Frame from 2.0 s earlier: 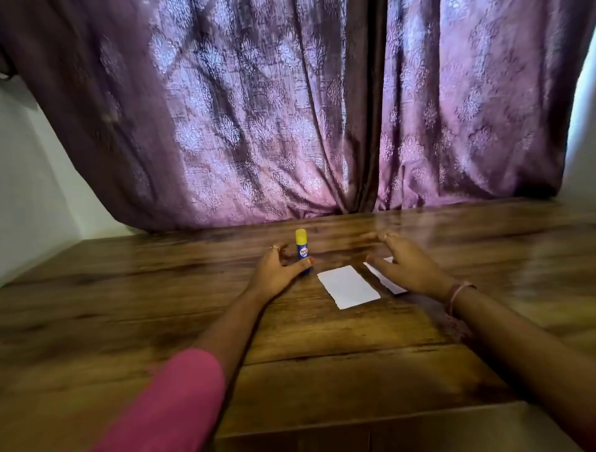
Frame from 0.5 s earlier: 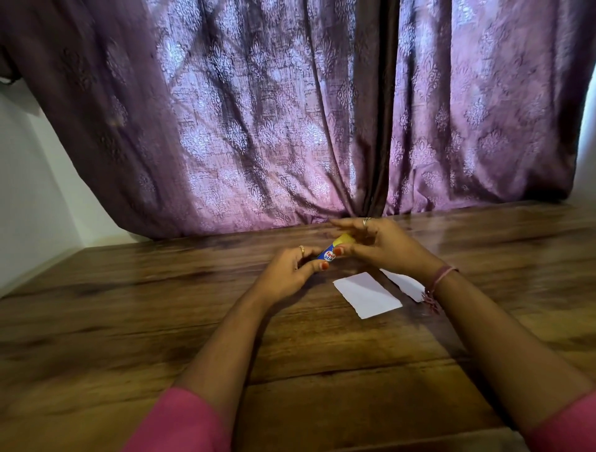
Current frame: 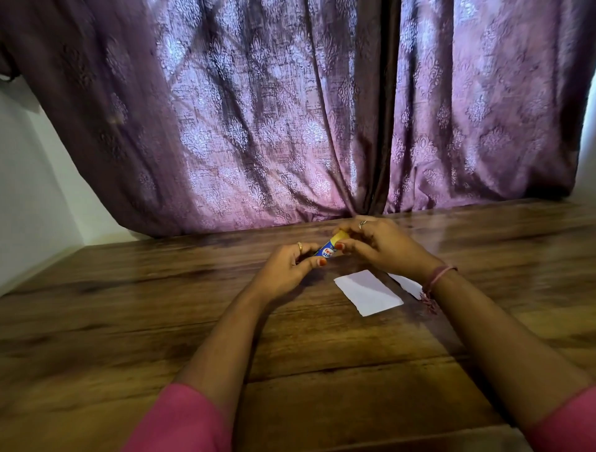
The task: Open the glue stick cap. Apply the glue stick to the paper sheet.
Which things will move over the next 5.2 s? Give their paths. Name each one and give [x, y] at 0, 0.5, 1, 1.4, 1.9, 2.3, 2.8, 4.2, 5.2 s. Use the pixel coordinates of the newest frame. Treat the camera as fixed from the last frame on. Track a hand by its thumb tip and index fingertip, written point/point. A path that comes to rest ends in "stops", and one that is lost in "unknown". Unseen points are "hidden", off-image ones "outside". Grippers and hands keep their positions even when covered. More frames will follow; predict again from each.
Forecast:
blue glue stick: [327, 251] [323, 258] [307, 242] [277, 229] [288, 221] [321, 219] [314, 221] stops
yellow glue stick cap: [340, 238] [349, 232] [359, 227] [305, 288] [302, 306] stops
left hand: [324, 261]/[332, 253] [321, 268]/[324, 256] [302, 256]/[308, 251] [282, 240]/[276, 231] [292, 228]/[289, 225] [321, 230]/[318, 221] [321, 232]/[324, 232] [322, 238]/[324, 233] [323, 237]/[324, 232]
right hand: [340, 242]/[333, 234] [335, 253]/[337, 250] [354, 237]/[350, 221] [304, 294]/[294, 275] [304, 268]/[309, 254] [314, 251]/[325, 248] [322, 242]/[313, 252] [312, 253]/[318, 254] [314, 249]/[313, 254]

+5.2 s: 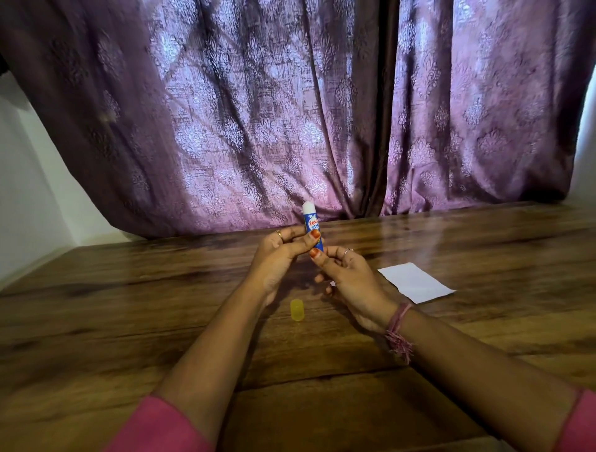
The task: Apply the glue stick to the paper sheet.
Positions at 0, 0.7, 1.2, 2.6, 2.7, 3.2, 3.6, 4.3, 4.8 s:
blue glue stick: [313, 226] [313, 230] [313, 232] [316, 235] [316, 235] [313, 235] [317, 236] [339, 233] [391, 245]
white paper sheet: [362, 308] [362, 308] [362, 308] [362, 308] [362, 308] [362, 308] [362, 308] [362, 308] [376, 299]
left hand: [319, 239]/[320, 234] [320, 242]/[321, 238] [322, 245]/[322, 244] [324, 247]/[323, 242] [325, 248]/[322, 243] [319, 247]/[319, 244] [324, 246]/[325, 241] [339, 257]/[328, 237] [354, 282]/[364, 272]
right hand: [309, 251]/[308, 256] [306, 259]/[311, 256] [313, 254]/[307, 265] [308, 261]/[308, 261] [310, 261]/[306, 262] [312, 259]/[303, 264] [322, 249]/[319, 240] [338, 235]/[333, 235] [390, 242]/[382, 242]

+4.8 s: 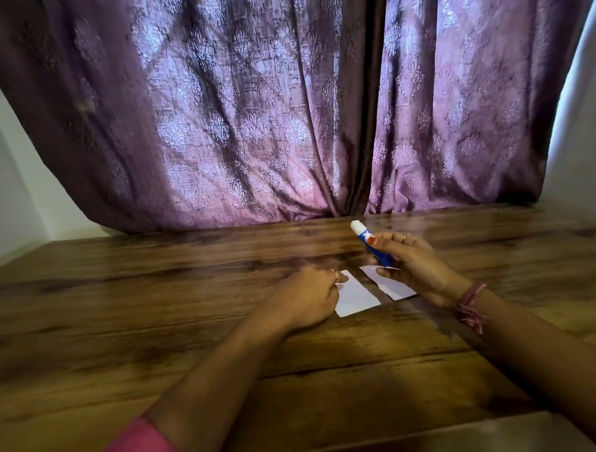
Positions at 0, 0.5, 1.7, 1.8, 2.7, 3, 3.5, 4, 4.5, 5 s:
blue glue stick: [372, 243] [393, 254] [401, 283] [395, 282] [379, 290] [378, 289] [379, 291] [383, 294] [384, 297] [387, 299]
white paper sheet: [354, 295] [352, 301] [364, 347] stops
left hand: [335, 279]/[346, 269] [341, 308]/[354, 297] [336, 356]/[351, 347] [336, 352]/[350, 339] [348, 355]/[349, 336] [348, 356]/[348, 337] [347, 355]/[349, 336] [348, 356]/[350, 337] [340, 341]/[346, 333] [339, 343]/[347, 335]
right hand: [371, 240]/[364, 239] [388, 253]/[384, 254] [391, 288]/[387, 290] [384, 286]/[378, 290] [367, 295]/[364, 300] [365, 295]/[364, 300] [366, 295]/[364, 301] [371, 300]/[367, 308] [373, 302]/[367, 311] [376, 306]/[369, 312]

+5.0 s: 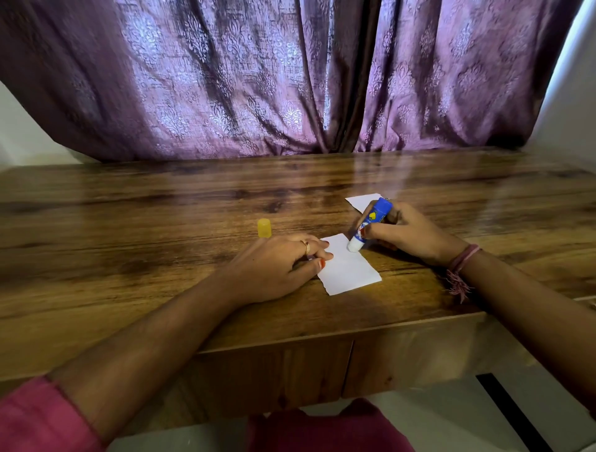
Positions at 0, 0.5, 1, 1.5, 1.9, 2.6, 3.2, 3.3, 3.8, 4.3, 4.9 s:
blue glue stick: [371, 223] [372, 226] [373, 229] [374, 231] [378, 236] [379, 239] [382, 242] [392, 223] [409, 232] [399, 235] [397, 236]
right hand: [360, 229]/[352, 235] [358, 235]/[353, 236] [362, 238]/[357, 240] [365, 240]/[361, 241] [369, 245]/[365, 245] [371, 250]/[366, 249] [376, 250]/[369, 251] [384, 230]/[380, 232] [394, 234]/[393, 251] [385, 239]/[382, 249] [382, 244]/[380, 251]

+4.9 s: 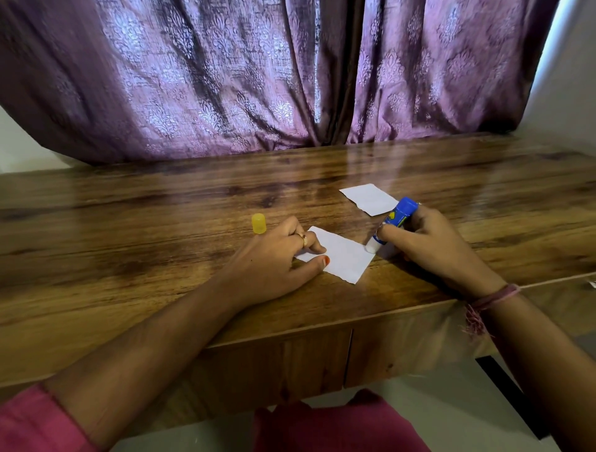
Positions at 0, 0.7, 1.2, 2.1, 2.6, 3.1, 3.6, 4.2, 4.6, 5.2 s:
blue glue stick: [392, 224] [388, 226] [382, 233] [376, 241] [373, 243] [411, 209] [427, 203] [424, 205] [414, 208] [374, 215]
white paper sheet: [339, 254] [339, 254] [339, 254] [339, 254] [339, 254] [340, 253] [334, 252] [332, 264] stops
left hand: [326, 256]/[328, 247] [326, 255]/[326, 246] [327, 255]/[324, 247] [326, 256]/[324, 248] [327, 255]/[325, 247] [324, 249]/[319, 252] [298, 229]/[311, 222] [322, 241]/[345, 239] [315, 245]/[340, 258] [316, 246]/[341, 259]
right hand: [378, 233]/[376, 240] [374, 239]/[372, 241] [370, 244]/[366, 248] [359, 247]/[360, 251] [356, 250]/[358, 253] [398, 214]/[394, 227] [415, 202]/[429, 213] [411, 203]/[425, 216] [398, 210]/[398, 224] [358, 217]/[359, 223]

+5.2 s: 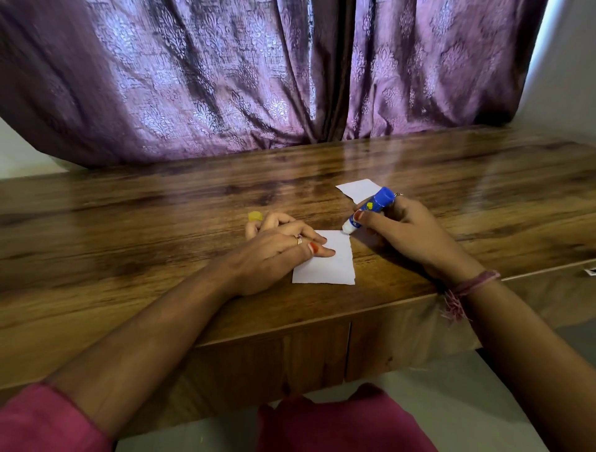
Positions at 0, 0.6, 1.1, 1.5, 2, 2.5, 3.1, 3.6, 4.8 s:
blue glue stick: [369, 210] [366, 211] [366, 210] [365, 212] [364, 214] [366, 217] [365, 221] [364, 224] [363, 234]
left hand: [312, 242]/[338, 254] [316, 240]/[338, 253] [321, 255]/[337, 255] [322, 260]/[336, 255] stops
right hand: [354, 211]/[354, 218] [351, 215]/[351, 221] [353, 213]/[350, 220] [353, 215]/[357, 224] [353, 218]/[355, 222] [355, 220]/[358, 226] [352, 225]/[350, 228] [353, 228]/[345, 228] [353, 238]/[342, 238]

